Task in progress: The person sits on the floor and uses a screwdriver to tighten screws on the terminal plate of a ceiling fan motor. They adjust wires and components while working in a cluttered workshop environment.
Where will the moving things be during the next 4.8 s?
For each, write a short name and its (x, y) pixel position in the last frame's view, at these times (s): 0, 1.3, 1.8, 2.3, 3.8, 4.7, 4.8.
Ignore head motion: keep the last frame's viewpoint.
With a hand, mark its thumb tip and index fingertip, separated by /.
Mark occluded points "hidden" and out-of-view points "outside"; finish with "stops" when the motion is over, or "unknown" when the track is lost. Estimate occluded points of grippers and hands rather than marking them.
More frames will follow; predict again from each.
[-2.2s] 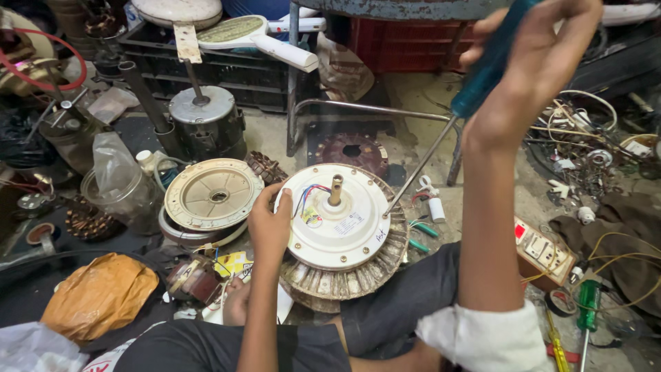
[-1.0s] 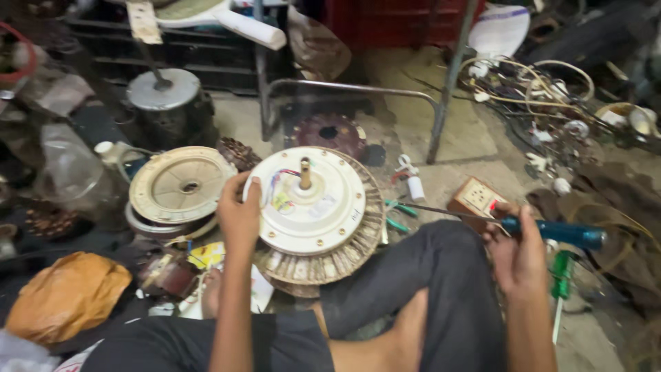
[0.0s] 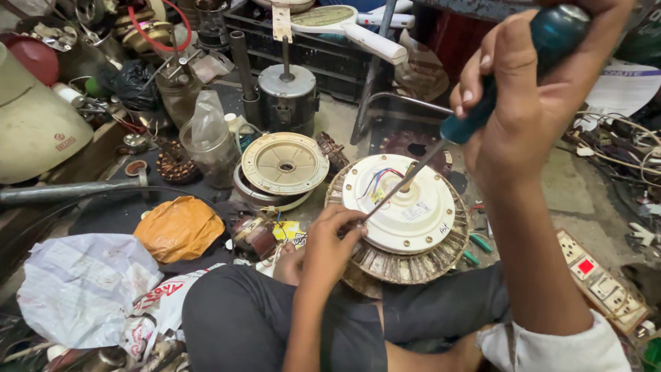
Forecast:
large blue-handled screwdriver: (454, 130) (436, 124) (434, 121) (438, 127) (409, 127) (424, 54) (426, 40)
left hand: (365, 231)/(361, 217) (391, 232)/(354, 208) (376, 223)/(354, 203) (374, 227)/(350, 209) (415, 186)/(409, 158) (417, 191)/(404, 157) (418, 189)/(403, 158)
right hand: (512, 46)/(568, 4) (520, 14)/(502, 5) outside outside/(502, 8) outside/(436, 37) outside/(425, 13) outside/(414, 18)

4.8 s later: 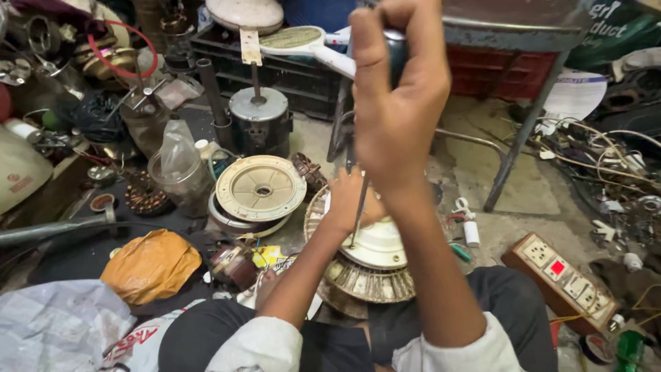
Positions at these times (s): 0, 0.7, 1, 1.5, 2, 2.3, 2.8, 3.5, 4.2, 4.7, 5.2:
large blue-handled screwdriver: (386, 77) (397, 151) (413, 162) (432, 159) (456, 147) (453, 145) (475, 150) (472, 164) (458, 96) (418, 91) (412, 89)
white ceiling fan motor: (374, 229) (381, 218) (384, 216) (384, 213) (384, 213) (384, 214) (385, 212) (384, 215) (385, 215) (392, 221) (391, 223)
left hand: (395, 204)/(379, 174) (396, 198)/(375, 177) (398, 198)/(368, 177) (399, 193)/(362, 173) (399, 194)/(358, 174) (398, 193)/(356, 176) (404, 193)/(353, 172) (341, 212)/(339, 188) (334, 225)/(333, 213) (345, 198)/(339, 176) (343, 203)/(348, 193)
right hand: (377, 24)/(373, 56) (474, 46)/(429, 58) (499, 61)/(450, 78) (520, 67)/(474, 69) (551, 55)/(510, 57) (551, 50)/(516, 54) (565, 55)/(545, 40) (614, 74)/(547, 70) (605, 0)/(536, 27) outside/(466, 16) outside/(460, 11)

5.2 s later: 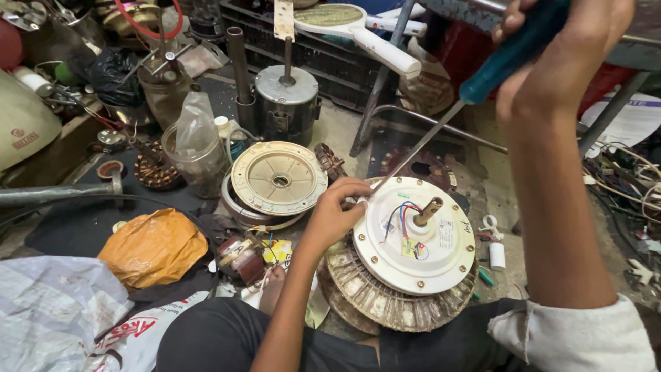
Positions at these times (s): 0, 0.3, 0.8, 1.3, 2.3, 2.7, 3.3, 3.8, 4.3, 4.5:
large blue-handled screwdriver: (471, 93) (467, 95) (435, 96) (401, 98) (407, 108) (416, 88) (430, 81) (402, 103) (408, 84) (417, 86)
white ceiling fan motor: (415, 235) (415, 235) (415, 234) (413, 233) (410, 233) (410, 235) (412, 236) (395, 233) stops
left hand: (365, 205)/(372, 195) (366, 204)/(369, 194) (368, 198)/(365, 188) (403, 227)/(355, 215) (423, 206)/(412, 184) (422, 211)/(412, 189) (424, 215)/(414, 190) (417, 207)/(410, 199) (422, 208)/(412, 193) (428, 207)/(409, 193)
right hand: outside/(553, 7) outside/(549, 2) outside outside/(424, 0) outside outside/(453, 5) outside/(475, 6) outside outside outside

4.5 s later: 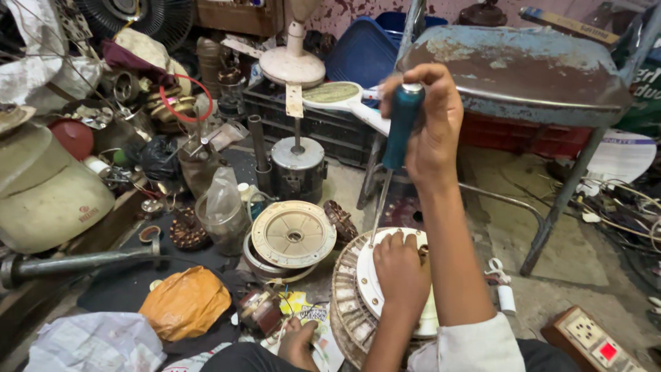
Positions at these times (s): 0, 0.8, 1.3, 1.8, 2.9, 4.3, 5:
large blue-handled screwdriver: (393, 160) (383, 163) (400, 169) (391, 159) outside hidden hidden
small yellow screwdriver: hidden hidden hidden hidden outside (403, 216) (400, 215)
white ceiling fan motor: (403, 281) (410, 278) (410, 278) (410, 278) (410, 278) (416, 282) (414, 282)
left hand: (430, 254)/(412, 241) (375, 221)/(381, 208) (388, 223)/(375, 218) (389, 223)/(374, 218) (339, 243)/(339, 234) (369, 251)/(377, 243) (370, 250)/(378, 244)
right hand: (443, 89)/(412, 82) (427, 82)/(398, 70) (399, 129)/(419, 103) (387, 130)/(399, 105) outside (401, 219)/(407, 203) (393, 219)/(400, 205)

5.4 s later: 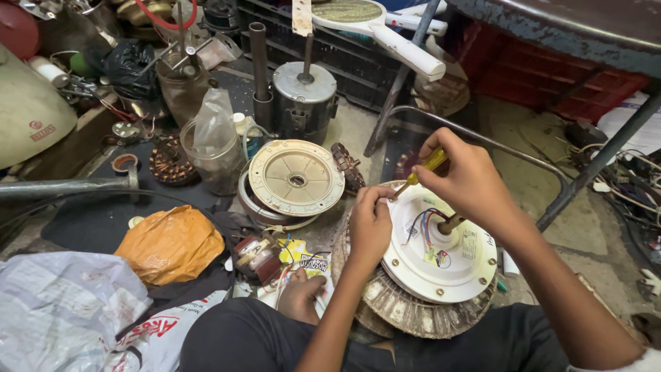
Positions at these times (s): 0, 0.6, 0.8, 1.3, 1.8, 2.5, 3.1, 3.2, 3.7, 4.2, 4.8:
small yellow screwdriver: (426, 167) (405, 180) (416, 174) (418, 172) (416, 179) (589, 212) outside outside (564, 358) (497, 284) (482, 271)
left hand: (382, 201)/(390, 195) (378, 194)/(387, 185) (389, 192)/(396, 176) (428, 188)/(401, 177) (386, 187)/(395, 179) (399, 185)/(391, 180) outside outside (338, 245)/(337, 222) (368, 212)/(366, 187) (369, 210)/(371, 188)
right hand: (415, 171)/(428, 154) (409, 174)/(422, 162) (421, 176)/(401, 162) (419, 163)/(429, 149) (420, 182)/(416, 171) (607, 224)/(620, 189) outside outside (558, 371)/(591, 344) (495, 293)/(519, 258) (478, 281)/(491, 247)

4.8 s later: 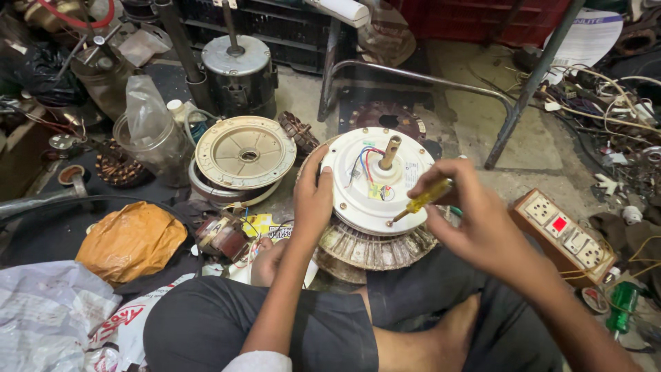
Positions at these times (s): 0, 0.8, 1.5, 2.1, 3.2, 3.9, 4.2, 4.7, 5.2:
small yellow screwdriver: (426, 198) (406, 200) (405, 187) (291, 170) (253, 222) (239, 225) (312, 214) (462, 191) (478, 125)
white ceiling fan motor: (380, 181) (375, 179) (375, 179) (381, 178) (383, 178) (383, 178) (383, 178) (383, 178) (375, 194)
left hand: (326, 170)/(324, 149) (388, 217)/(393, 191) (400, 213)/(394, 199) (306, 161)/(302, 162) (284, 213)/(284, 213) (457, 344)/(458, 328) (427, 326)/(427, 301) (358, 195)/(347, 165) (318, 166)/(324, 154)
right hand: (428, 210)/(432, 175) (410, 232)/(379, 182) (431, 189)/(400, 157) (391, 227)/(398, 216) (388, 230)/(389, 219) outside outside (456, 210)/(470, 168) (459, 134)/(492, 88)

